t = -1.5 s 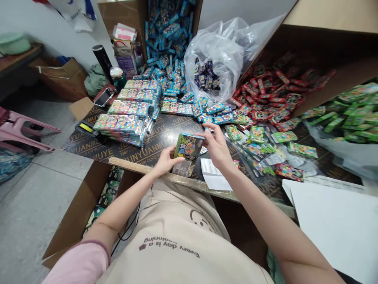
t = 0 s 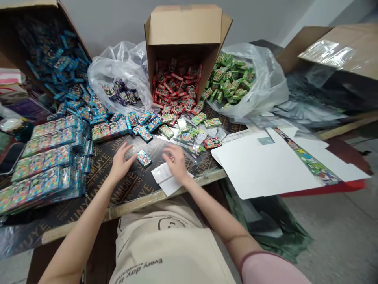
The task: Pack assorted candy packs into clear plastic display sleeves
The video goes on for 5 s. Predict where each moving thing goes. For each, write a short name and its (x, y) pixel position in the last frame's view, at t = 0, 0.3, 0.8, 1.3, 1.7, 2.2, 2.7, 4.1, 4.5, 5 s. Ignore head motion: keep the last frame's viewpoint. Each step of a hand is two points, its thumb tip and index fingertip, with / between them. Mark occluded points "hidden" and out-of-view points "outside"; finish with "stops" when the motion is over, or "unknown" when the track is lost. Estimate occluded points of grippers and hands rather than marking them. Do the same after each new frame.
clear display sleeve with printed card: (180, 144) (173, 144) (165, 144) (108, 229) (115, 231) (121, 232) (120, 231) (129, 177) (128, 179) (124, 184)
left hand: (135, 154)/(131, 145) (138, 173)/(138, 167) (127, 185)/(136, 182) (114, 202)/(140, 196) (122, 208)/(138, 192) (128, 215)/(139, 190) (130, 215)/(141, 203) (131, 184)/(133, 178) (132, 184)/(132, 176) (113, 162)/(119, 161)
right hand: (163, 155)/(162, 152) (173, 147)/(178, 135) (175, 146)/(171, 142) (133, 202)/(128, 191) (132, 192)/(137, 184) (131, 200)/(142, 195) (135, 202)/(131, 192) (142, 150)/(131, 151) (133, 143)/(128, 153) (130, 154)/(126, 156)

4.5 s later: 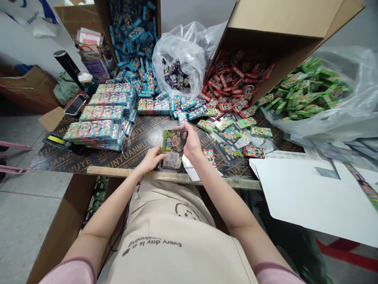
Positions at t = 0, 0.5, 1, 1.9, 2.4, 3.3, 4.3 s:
clear display sleeve with printed card: (172, 148) (170, 151) (172, 154) (171, 153) (157, 150) (152, 154) (151, 154)
blue candy pack: hidden hidden hidden hidden (176, 139) (189, 133) (189, 133)
blue candy pack: hidden hidden (184, 119) (184, 119) (184, 119) (183, 111) (179, 148)
left hand: (171, 156)/(170, 150) (164, 129)/(167, 131) (172, 137)/(168, 134) (164, 139)/(164, 140) (149, 151)/(146, 138) (170, 161)/(162, 141) (163, 166)/(165, 144)
right hand: (188, 117)/(176, 127) (181, 127)/(175, 129) (180, 134)/(180, 133) (197, 142)/(188, 127) (171, 142)/(171, 137) (185, 117)/(185, 115) (175, 156)/(179, 139)

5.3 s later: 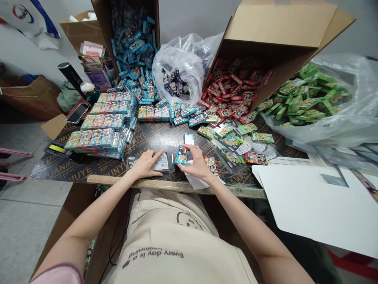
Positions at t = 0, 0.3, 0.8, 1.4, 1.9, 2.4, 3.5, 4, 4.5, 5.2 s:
clear display sleeve with printed card: (150, 163) (150, 161) (148, 165) (148, 165) (148, 165) (148, 164) (151, 163) (150, 164) (149, 167) (154, 157)
blue candy pack: (182, 155) (178, 158) (176, 167) (174, 165) (174, 165) (174, 166) (174, 166) (173, 170) (172, 168) hidden
left hand: (162, 174)/(163, 150) (158, 171)/(164, 146) (157, 175)/(167, 150) (162, 173)/(162, 146) (162, 174)/(166, 154) (158, 174)/(166, 161) (158, 172)/(169, 156) (156, 173)/(172, 152) (157, 176)/(168, 153) (165, 167)/(166, 138)
right hand: (179, 164)/(180, 147) (175, 170)/(179, 145) (177, 176)/(168, 158) (173, 173)/(170, 156) (174, 174)/(173, 157) (177, 175)/(173, 158) (172, 175)/(170, 159) (171, 179)/(168, 165) (170, 180)/(170, 158) (174, 167)/(175, 147)

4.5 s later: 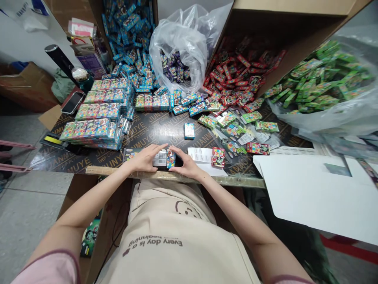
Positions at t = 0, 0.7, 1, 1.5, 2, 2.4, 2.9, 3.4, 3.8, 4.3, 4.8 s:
clear display sleeve with printed card: (148, 158) (152, 148) (157, 141) (153, 149) (145, 154) (143, 154) (149, 152) (155, 150) (158, 149) (153, 151) (147, 149)
purple candy pack: hidden hidden (197, 103) (197, 107) (179, 141) (179, 144) (173, 143) (174, 146) hidden hidden hidden
red candy pack: hidden hidden hidden hidden hidden hidden hidden hidden hidden (201, 103) (184, 139)
left hand: (155, 167)/(167, 144) (164, 158)/(164, 128) (167, 150)/(167, 121) (168, 155)/(174, 140) (164, 159)/(167, 145) (154, 162)/(156, 141) (158, 162)/(156, 132) (163, 162)/(156, 130) (167, 160)/(163, 132) (162, 159)/(163, 131) (157, 158)/(154, 131)
right hand: (169, 170)/(169, 149) (172, 157)/(174, 137) (170, 154)/(169, 134) (195, 99)/(199, 99) (180, 151)/(177, 145) (176, 152)/(172, 135) (173, 156)/(174, 133) (171, 161)/(171, 138) (192, 127)/(186, 125) (197, 106)/(202, 95) (191, 140)/(179, 135)

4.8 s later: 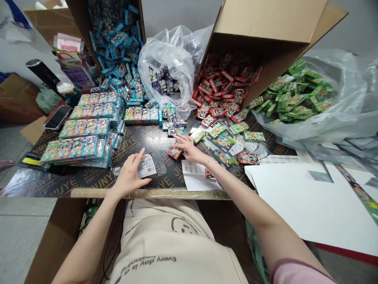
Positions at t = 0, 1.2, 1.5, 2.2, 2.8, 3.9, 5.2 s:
clear display sleeve with printed card: (137, 168) (139, 168) (144, 167) (147, 166) (146, 167) (148, 168) (147, 172)
red candy pack: (175, 152) (176, 151) (171, 156) (164, 160) (158, 165) hidden hidden
green candy pack: hidden hidden hidden (196, 135) (196, 135) (183, 152) (173, 185)
left hand: (149, 176)/(144, 148) (150, 177)/(145, 148) (155, 177)/(149, 146) (158, 178)/(147, 144) (156, 178)/(148, 148) (158, 178)/(151, 148) (159, 183)/(143, 146)
right hand: (183, 153)/(170, 148) (174, 156)/(168, 140) (173, 170)/(169, 140) (163, 186)/(162, 149) (164, 191)/(157, 165) (186, 165)/(194, 127) (184, 205)/(179, 153)

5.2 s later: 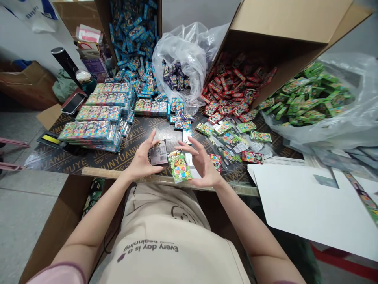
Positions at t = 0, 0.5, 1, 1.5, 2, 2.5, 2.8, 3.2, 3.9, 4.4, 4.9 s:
clear display sleeve with printed card: (155, 155) (159, 161) (152, 160) (152, 161) (148, 163) (147, 164) (146, 163) (147, 163) (167, 149) (170, 158) (170, 160)
green candy pack: (179, 166) (185, 162) (182, 166) (182, 165) (179, 169) (180, 167) (180, 167) (179, 166) (173, 137) (170, 145) (172, 147)
left hand: (165, 167)/(154, 130) (168, 175)/(168, 140) (163, 172)/(169, 139) (165, 174)/(174, 141) (163, 177)/(175, 147) (163, 175)/(170, 142) (162, 174)/(167, 141) (162, 175)/(169, 142) (171, 149)/(153, 126) (162, 139)/(163, 143) (170, 143)/(167, 144)
right hand: (188, 183)/(187, 138) (192, 179)/(196, 138) (186, 182)/(190, 146) (186, 183)/(192, 144) (185, 181)/(181, 152) (185, 179)/(184, 151) (185, 179)/(183, 151) (185, 179)/(183, 151) (183, 148)/(189, 130) (181, 136)/(184, 136) (182, 143)/(180, 143)

